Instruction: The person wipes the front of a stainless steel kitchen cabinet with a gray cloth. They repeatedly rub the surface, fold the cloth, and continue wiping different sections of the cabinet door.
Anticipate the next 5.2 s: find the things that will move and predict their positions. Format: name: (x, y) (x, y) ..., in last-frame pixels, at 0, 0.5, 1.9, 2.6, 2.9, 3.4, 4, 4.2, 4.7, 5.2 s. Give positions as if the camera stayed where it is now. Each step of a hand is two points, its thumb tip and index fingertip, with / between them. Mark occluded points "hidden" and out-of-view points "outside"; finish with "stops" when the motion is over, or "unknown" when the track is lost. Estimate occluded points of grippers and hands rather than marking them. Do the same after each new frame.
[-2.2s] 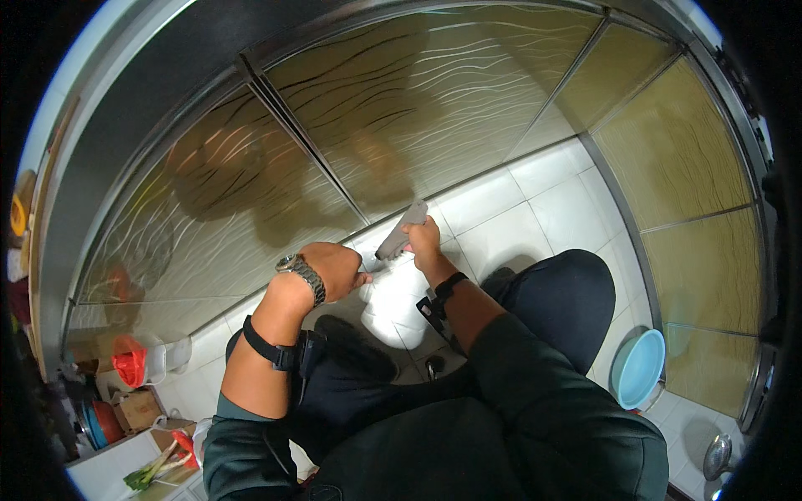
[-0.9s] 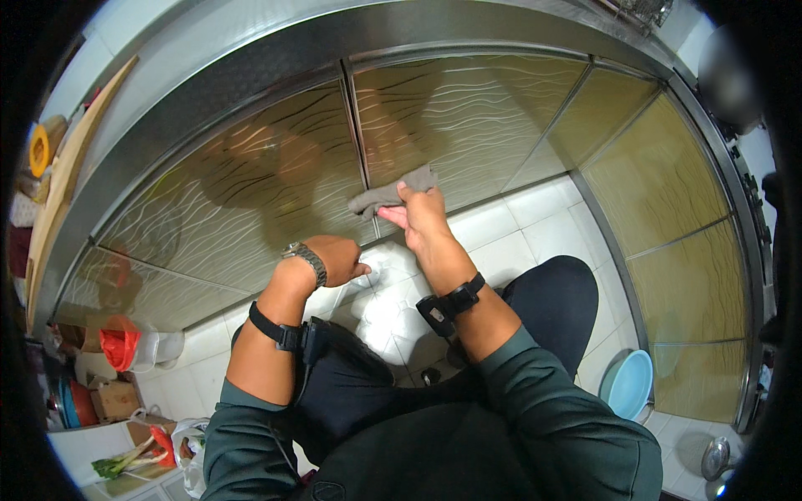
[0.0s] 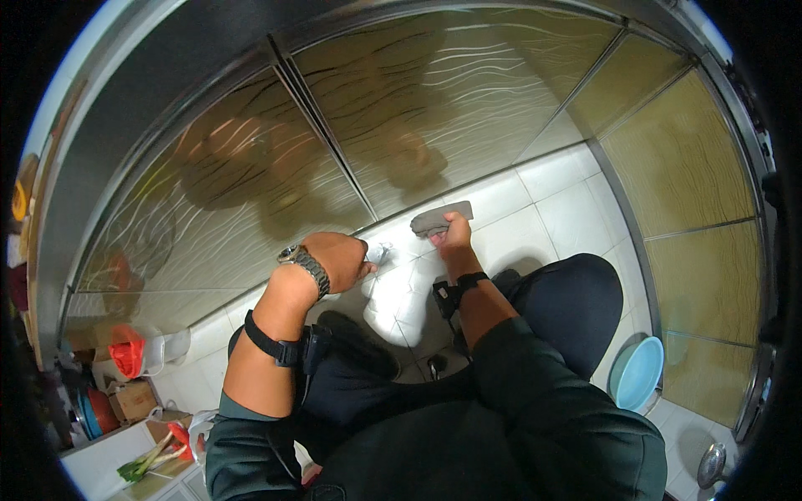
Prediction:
gray cloth: (440, 218) (420, 208) (465, 206) (447, 194) (452, 181) (488, 86) (517, 160) (481, 187) (475, 183) (504, 118)
left hand: (373, 268)/(347, 266) (375, 271)/(358, 260) stops
right hand: (446, 208)/(439, 204) (419, 206)/(431, 196) (473, 196)/(476, 192) (450, 190)/(459, 184) (458, 173)/(463, 167) (501, 74)/(500, 73) (526, 155)/(523, 150) (492, 180)/(493, 174) (482, 176)/(488, 171) (522, 109)/(524, 104)

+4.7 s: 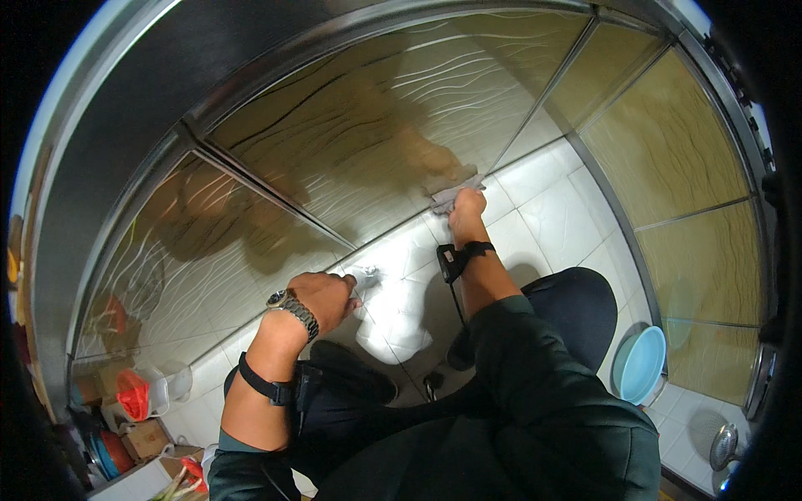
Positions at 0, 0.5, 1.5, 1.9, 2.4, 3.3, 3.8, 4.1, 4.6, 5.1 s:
gray cloth: (455, 194) (476, 129) (480, 193) (471, 188) (485, 162) (524, 43) (253, 153) (324, 204) (369, 204) (371, 241)
left hand: (355, 303)/(343, 292) (357, 300)/(342, 289) (358, 302)/(344, 289) (358, 304)/(343, 293) (358, 303)/(344, 292) (358, 301)/(342, 291) (355, 303)/(339, 291) (355, 294)/(341, 283) (343, 236)/(359, 212) (348, 237)/(369, 200)
right hand: (461, 187)/(467, 180) (493, 117)/(496, 111) (492, 182)/(487, 181) (479, 179)/(477, 176) (499, 152)/(496, 148) (515, 50)/(551, 24) (307, 172)/(258, 136) (324, 193)/(301, 142) (372, 228)/(355, 172) (393, 238)/(383, 203)

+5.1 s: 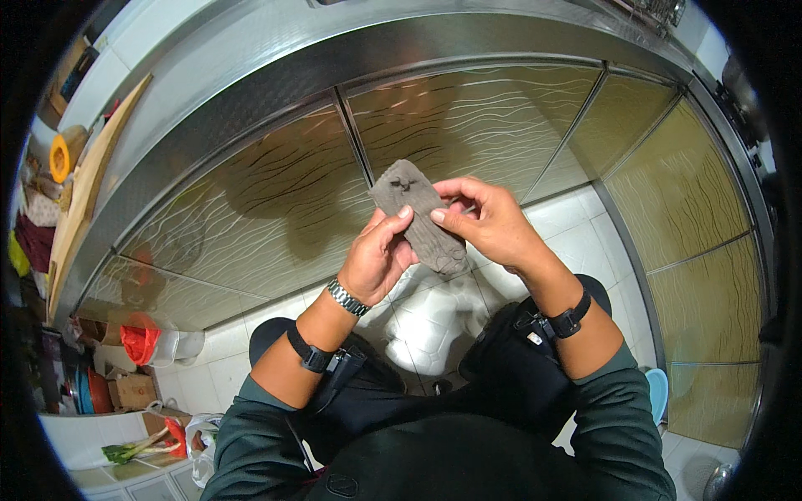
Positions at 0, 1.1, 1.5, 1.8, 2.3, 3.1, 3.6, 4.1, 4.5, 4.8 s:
gray cloth: (420, 217) (409, 221) (387, 231) (383, 239) (318, 259) (126, 269) (133, 264) (183, 217) (287, 153) (350, 128)
left hand: (404, 206)/(423, 186) (380, 196)/(424, 199) (367, 201)/(381, 203) (344, 213)/(380, 202) (297, 245)/(311, 236) (139, 263)/(119, 274) (146, 259)/(122, 268) (203, 217)/(160, 219) (301, 168)/(257, 148) (351, 158)/(326, 113)
right hand: (436, 217)/(432, 192) (424, 248)/(414, 204) (409, 261)/(386, 225) (410, 260)/(403, 226) (405, 228)/(401, 190) (400, 246)/(389, 232) (412, 252)/(405, 244) (423, 262)/(418, 254) (460, 215)/(456, 209) (489, 164)/(487, 161)

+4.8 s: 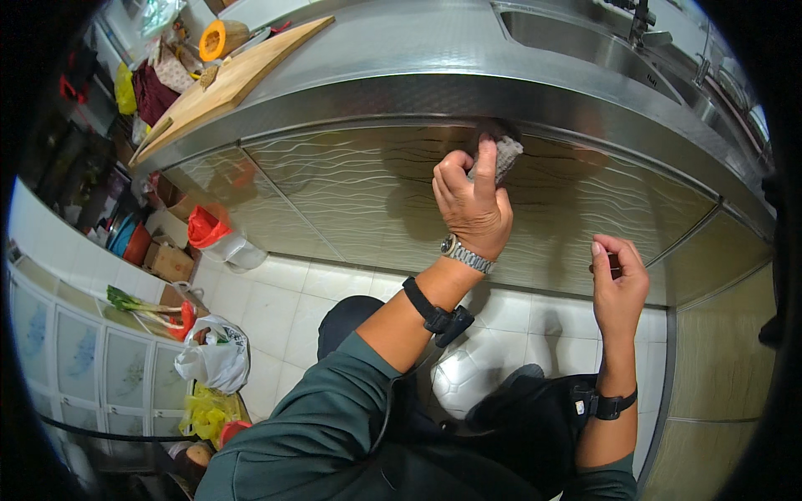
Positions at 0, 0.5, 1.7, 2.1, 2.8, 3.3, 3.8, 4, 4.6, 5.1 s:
gray cloth: (499, 158) (437, 167) (315, 160) (415, 162) (469, 194) (248, 171) (283, 177) (303, 180) (391, 191) (438, 197)
left hand: (487, 183)/(487, 136) (420, 176)/(445, 148) (335, 175)/(296, 154) (423, 191)/(395, 148) (451, 201)/(482, 181) (266, 189)/(237, 164) (296, 187)/(271, 177) (317, 191)/(290, 178) (403, 205)/(373, 181) (447, 214)/(423, 184)
right hand: (595, 247)/(594, 243) (561, 220)/(556, 234) (531, 233)/(534, 248) (556, 244)/(559, 258) (543, 235)/(545, 250) (489, 231)/(497, 242) (496, 237)/(505, 246) (501, 243)/(510, 251) (506, 246)/(515, 255) (514, 250)/(523, 258)

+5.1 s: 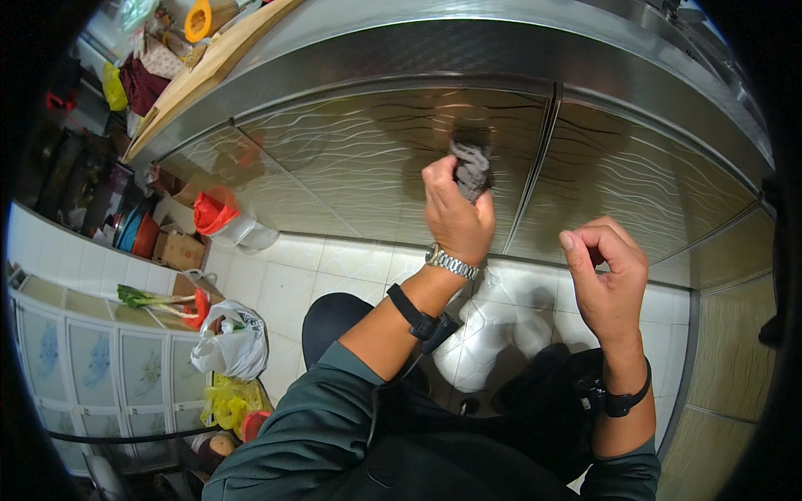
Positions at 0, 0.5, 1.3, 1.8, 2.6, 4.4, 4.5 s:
gray cloth: (470, 169) (542, 188) (327, 175) (315, 181) (433, 193) (312, 198) (318, 198)
left hand: (479, 189)/(453, 155) (527, 210)/(540, 174) (332, 193)/(309, 176) (328, 189)/(305, 182) (444, 207)/(419, 190) (325, 207)/(305, 199) (332, 209)/(312, 200)
right hand: (564, 238)/(572, 246) (576, 232)/(585, 240) (505, 226)/(516, 232) (537, 244)/(546, 249) (568, 259)/(576, 264) (515, 258)/(529, 262) (516, 261)/(532, 266)

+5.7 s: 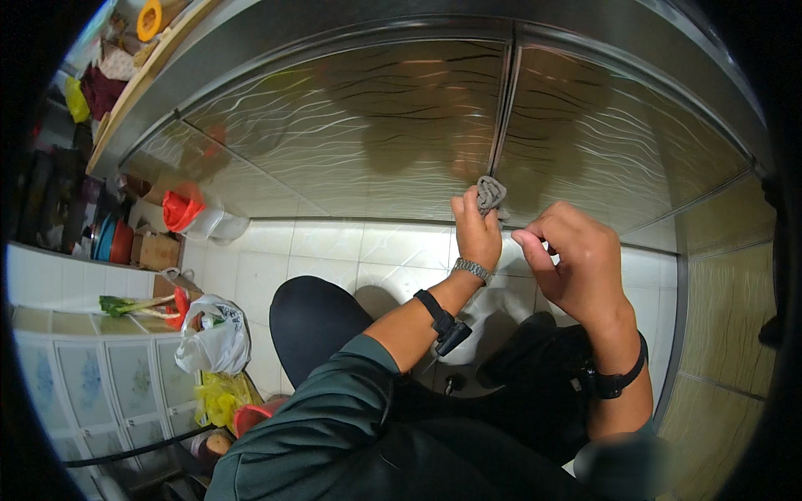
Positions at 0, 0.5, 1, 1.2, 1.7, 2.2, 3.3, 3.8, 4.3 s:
gray cloth: (489, 194) (366, 192) (295, 200) (312, 202) (401, 206) (484, 213) (332, 217) (406, 223) (462, 227)
left hand: (488, 212)/(477, 185) (370, 207)/(353, 189) (305, 209)/(288, 202) (321, 212)/(303, 203) (410, 218)/(390, 204) (485, 227)/(473, 207) (337, 223)/(323, 216) (408, 229)/(394, 217) (463, 225)/(447, 218)
right hand: (523, 236)/(537, 239) (468, 231)/(485, 233) (470, 233)/(487, 234) (482, 237)/(501, 239) (524, 250)/(545, 249) (538, 242)/(551, 244) (477, 233)/(488, 232) (522, 248)/(535, 247) (541, 252)/(558, 254)

